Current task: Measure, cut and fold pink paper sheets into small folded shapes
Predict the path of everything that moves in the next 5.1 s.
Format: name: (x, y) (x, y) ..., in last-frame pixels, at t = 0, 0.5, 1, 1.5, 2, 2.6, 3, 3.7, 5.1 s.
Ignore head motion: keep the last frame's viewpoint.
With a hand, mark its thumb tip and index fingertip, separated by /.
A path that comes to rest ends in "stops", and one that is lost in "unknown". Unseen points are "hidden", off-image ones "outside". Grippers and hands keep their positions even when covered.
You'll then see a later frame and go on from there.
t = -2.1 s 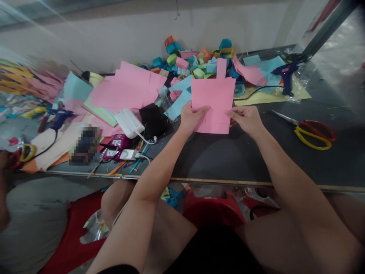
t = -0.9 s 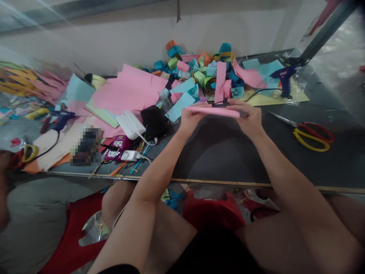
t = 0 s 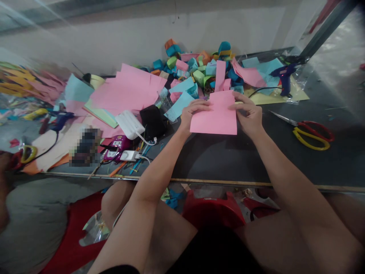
pink paper sheet: (216, 116) (216, 115) (214, 103) (213, 107) (208, 98) (207, 93) (207, 96) (209, 94) (217, 111)
left hand: (211, 111)/(210, 111) (212, 112)/(209, 111) (210, 107)/(206, 106) (211, 109)/(205, 107) (208, 106)/(201, 103) (207, 105)/(202, 102) (207, 104)/(200, 103) (210, 108)/(203, 105) (212, 122)/(206, 122)
right hand: (231, 106)/(227, 110) (231, 108)/(227, 109) (228, 108)/(229, 107) (221, 117)/(223, 120) (231, 107)/(227, 106) (224, 113)/(226, 113) (228, 112)/(227, 99) (225, 115)/(225, 116) (224, 118)/(230, 121)

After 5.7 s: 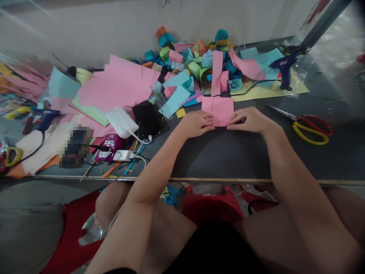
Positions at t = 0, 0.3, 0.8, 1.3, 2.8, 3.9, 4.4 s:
left hand: (214, 128)/(214, 125) (213, 119)/(206, 122) (208, 116)/(201, 117) (225, 135)/(219, 117) (217, 121)/(218, 121) (216, 117)/(219, 118) (209, 113)/(212, 110)
right hand: (226, 129)/(227, 128) (223, 119)/(231, 123) (227, 119)/(230, 115) (230, 115)/(227, 111) (227, 120)/(226, 119) (224, 118)/(219, 118) (240, 103)/(242, 98)

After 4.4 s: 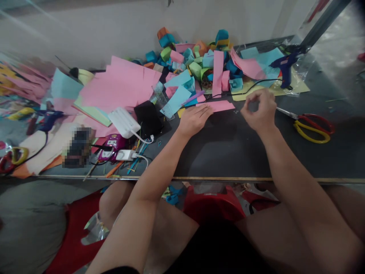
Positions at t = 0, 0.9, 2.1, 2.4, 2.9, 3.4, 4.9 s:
pink paper sheet: (216, 107) (220, 88) (250, 61) (214, 105) (216, 105) (215, 109) (223, 98)
left hand: (210, 113)/(213, 110) (212, 105)/(207, 105) (203, 104)/(187, 87) (217, 115)/(221, 110) (218, 117)/(221, 112) (218, 117)/(221, 115) (210, 107)/(198, 87)
right hand: (241, 102)/(243, 98) (229, 102)/(229, 110) (258, 88)/(248, 90) (219, 114)/(218, 117) (225, 111)/(224, 114) (228, 115)/(228, 112) (240, 95)/(238, 111)

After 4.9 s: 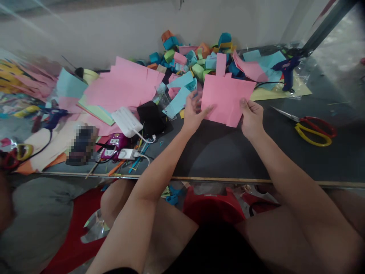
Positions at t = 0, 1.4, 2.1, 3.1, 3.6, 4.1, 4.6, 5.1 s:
pink paper sheet: (225, 100) (222, 89) (218, 97) (217, 109) stops
left hand: (212, 108)/(200, 89) (223, 110)/(219, 112) (218, 115)/(213, 100) (217, 117)/(221, 116) (210, 113)/(215, 109) (215, 117)/(221, 113) (217, 119)/(222, 117) (215, 118)/(220, 113)
right hand: (242, 97)/(239, 113) (232, 98)/(230, 114) (230, 105)/(232, 114) (226, 117)/(229, 118) (239, 111)/(239, 109) (227, 118)/(229, 117) (225, 118)/(227, 118) (231, 116)/(232, 116)

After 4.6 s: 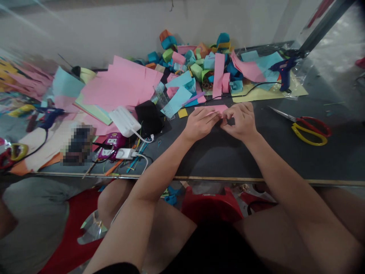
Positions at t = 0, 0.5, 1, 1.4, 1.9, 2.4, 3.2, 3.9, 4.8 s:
pink paper sheet: (215, 110) (215, 110) (216, 108) (204, 99) (230, 97) (219, 105) (218, 107) stops
left hand: (216, 118)/(221, 117) (214, 117)/(219, 113) (213, 115)/(217, 109) (217, 118)/(222, 113) (219, 119)/(223, 110) (215, 116)/(219, 113) (214, 116)/(218, 114) (211, 114)/(215, 110) (217, 118)/(216, 109)
right hand: (224, 118)/(226, 118) (229, 116)/(230, 116) (240, 108)/(242, 107) (225, 107)/(218, 105) (245, 99)/(242, 97) (227, 114)/(227, 112) (228, 117)/(227, 116) (238, 112)/(239, 110) (224, 112)/(222, 111)

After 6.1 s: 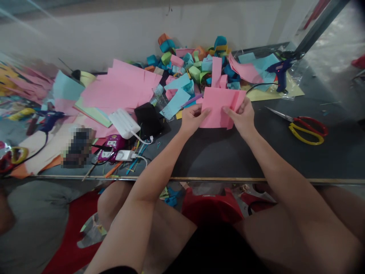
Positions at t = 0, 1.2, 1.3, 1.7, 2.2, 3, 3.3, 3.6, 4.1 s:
pink paper sheet: (221, 107) (222, 108) (222, 111) (222, 112) (225, 104) (216, 98) (216, 101) (215, 98) (208, 94)
left hand: (210, 108)/(209, 108) (200, 102)/(200, 97) (205, 109)/(198, 91) (216, 131)/(220, 103) (207, 116)/(208, 93) (207, 116)/(218, 103) (207, 115)/(216, 102) (208, 115)/(217, 102) (215, 124)/(223, 121)
right hand: (223, 108)/(234, 97) (244, 96)/(237, 107) (242, 96)/(237, 109) (241, 95)/(236, 107) (250, 90)/(236, 99) (227, 98)/(233, 113) (220, 105)/(226, 112) (220, 105)/(226, 112) (222, 100)/(227, 112)

